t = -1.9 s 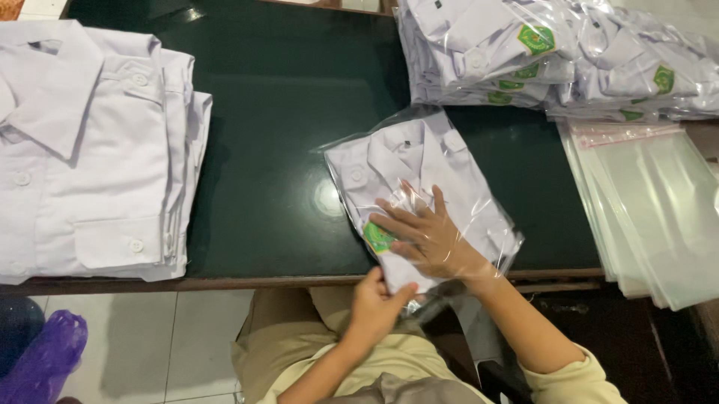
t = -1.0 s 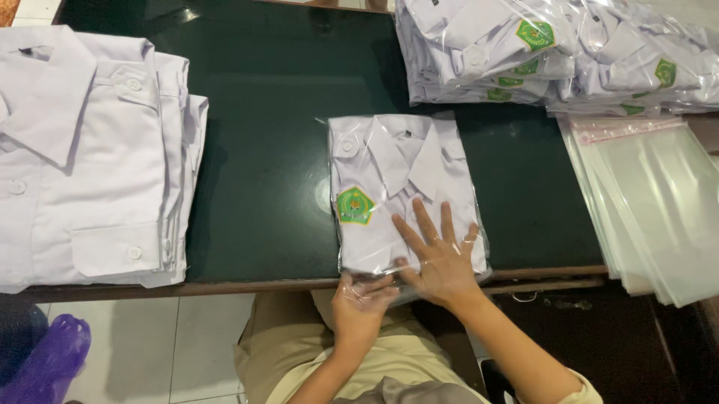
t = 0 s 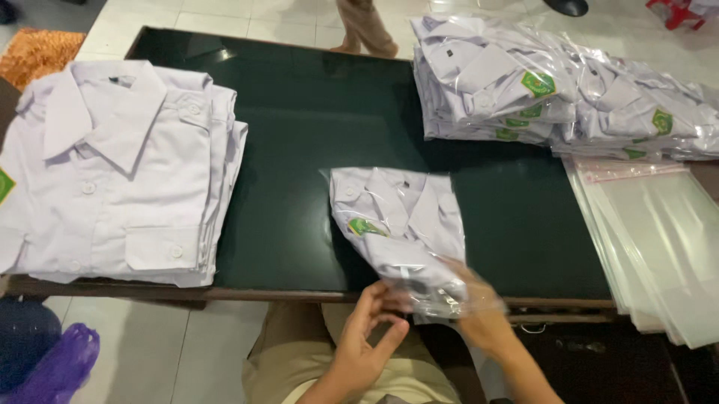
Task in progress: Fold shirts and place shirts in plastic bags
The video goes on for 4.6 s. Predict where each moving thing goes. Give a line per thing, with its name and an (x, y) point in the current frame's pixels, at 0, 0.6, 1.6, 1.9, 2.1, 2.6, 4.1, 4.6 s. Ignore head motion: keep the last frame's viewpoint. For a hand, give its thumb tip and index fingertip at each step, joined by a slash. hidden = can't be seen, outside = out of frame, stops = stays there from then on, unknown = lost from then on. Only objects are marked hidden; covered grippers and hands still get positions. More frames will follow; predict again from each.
white shirt in clear plastic bag: (402, 230) (384, 201) (374, 189) (373, 184) (374, 186) (381, 212) (384, 195) (385, 193)
left hand: (404, 326)/(394, 287) (390, 298)/(367, 252) (298, 308)/(312, 297) (349, 267)/(359, 238) (376, 278)/(383, 244) (341, 315)/(361, 296) (435, 247)/(440, 220) (425, 248)/(431, 218)
right hand: (440, 293)/(435, 262) (410, 287)/(402, 284) (467, 279)/(462, 268) (452, 274)/(450, 246) (438, 292)/(433, 255) (448, 306)/(445, 298) (450, 247)/(459, 242) (399, 291)/(402, 234)

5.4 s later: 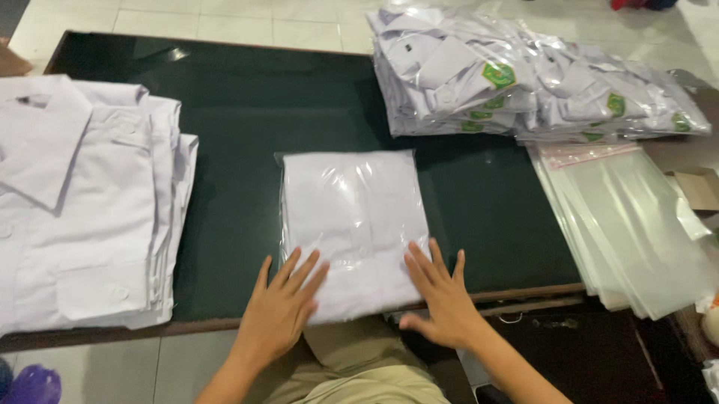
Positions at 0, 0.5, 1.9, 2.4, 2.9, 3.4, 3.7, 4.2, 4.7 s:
white shirt in clear plastic bag: (355, 233) (373, 263) hidden (593, 66) (582, 63) hidden hidden hidden hidden
folded white shirt with green badge: (56, 204) (56, 204) (56, 204) (56, 204) (56, 204) (56, 204) (56, 204) (52, 209) (51, 218)
left hand: (318, 309)/(332, 278) (324, 342)/(350, 332) (338, 262)/(331, 265) (335, 261)/(329, 269) (343, 257)/(336, 258) (339, 260)/(333, 260) (281, 286)/(259, 253) (83, 324)/(84, 275) (98, 306)/(81, 253)
right hand: (400, 328)/(406, 262) (439, 308)/(408, 304) unknown

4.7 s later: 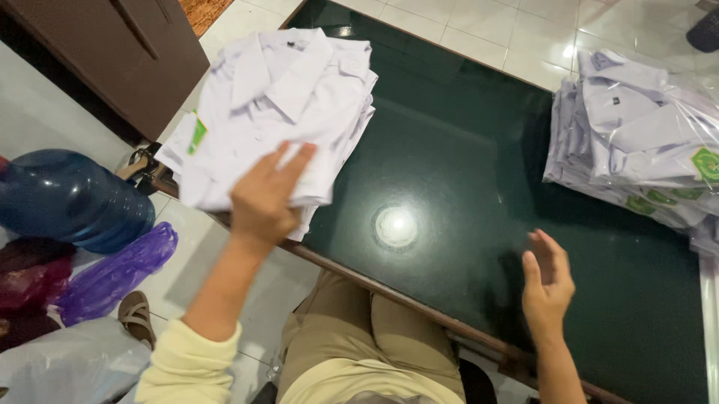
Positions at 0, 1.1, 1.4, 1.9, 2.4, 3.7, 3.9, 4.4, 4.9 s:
folded white shirt with green badge: (264, 123) (460, 249) (461, 248) (464, 251) (484, 239) (492, 245) stops
clear plastic bag: hidden hidden hidden hidden hidden outside outside outside (543, 331)
left hand: (307, 200)/(312, 157) (428, 254)/(425, 217) (434, 264)/(424, 219) (433, 284)/(422, 219) (452, 263)/(447, 216) (489, 316)/(512, 284) (488, 325)/(516, 297) (493, 327)/(515, 296) (486, 333)/(512, 270)
right hand: (529, 263)/(534, 239) (454, 297)/(473, 256) (442, 331)/(437, 295) (454, 335)/(437, 314) (536, 350)/(530, 335) outside outside outside outside

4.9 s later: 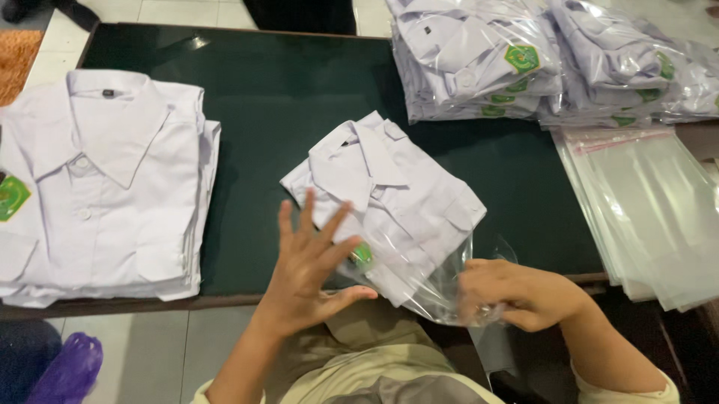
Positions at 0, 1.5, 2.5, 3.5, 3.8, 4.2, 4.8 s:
folded white shirt with green badge: (384, 204) (384, 204) (452, 224) (478, 233) (478, 233) (476, 235) (474, 241)
clear plastic bag: (433, 269) (401, 242) (271, 183) (319, 166) stops
left hand: (381, 300)/(362, 239) (316, 252)/(327, 253) (288, 269)/(268, 262) (458, 249)/(429, 244) (450, 241)/(419, 231) (465, 231)/(420, 223) (464, 246)/(426, 221)
right hand: (495, 318)/(474, 333) (447, 200)/(448, 171) (481, 222)/(495, 199) (489, 229)/(521, 214) (495, 230)/(522, 218) (494, 231)/(520, 213) (432, 296)/(481, 225)

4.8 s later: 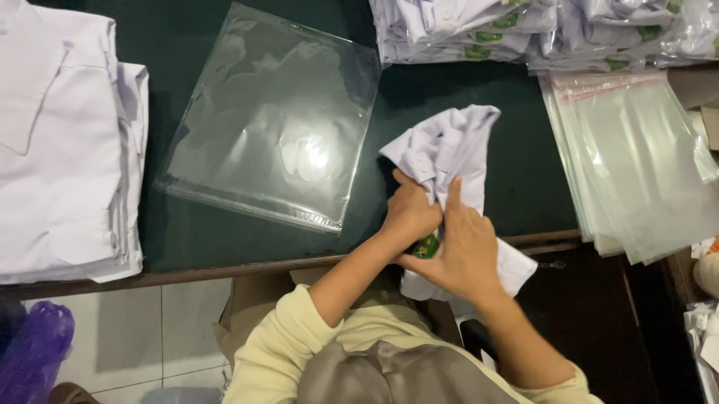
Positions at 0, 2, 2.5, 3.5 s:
folded white shirt with green badge: (452, 202) (460, 273) (473, 300) (450, 258)
clear plastic bag: (275, 118) (353, 150) (363, 154) (371, 164)
left hand: (441, 207)/(400, 180) (371, 222)/(369, 209) (389, 208)/(398, 204) (465, 279)/(493, 243)
right hand: (405, 262)/(460, 185) (471, 286)/(468, 278) (479, 307)/(446, 263) (465, 280)/(466, 265)

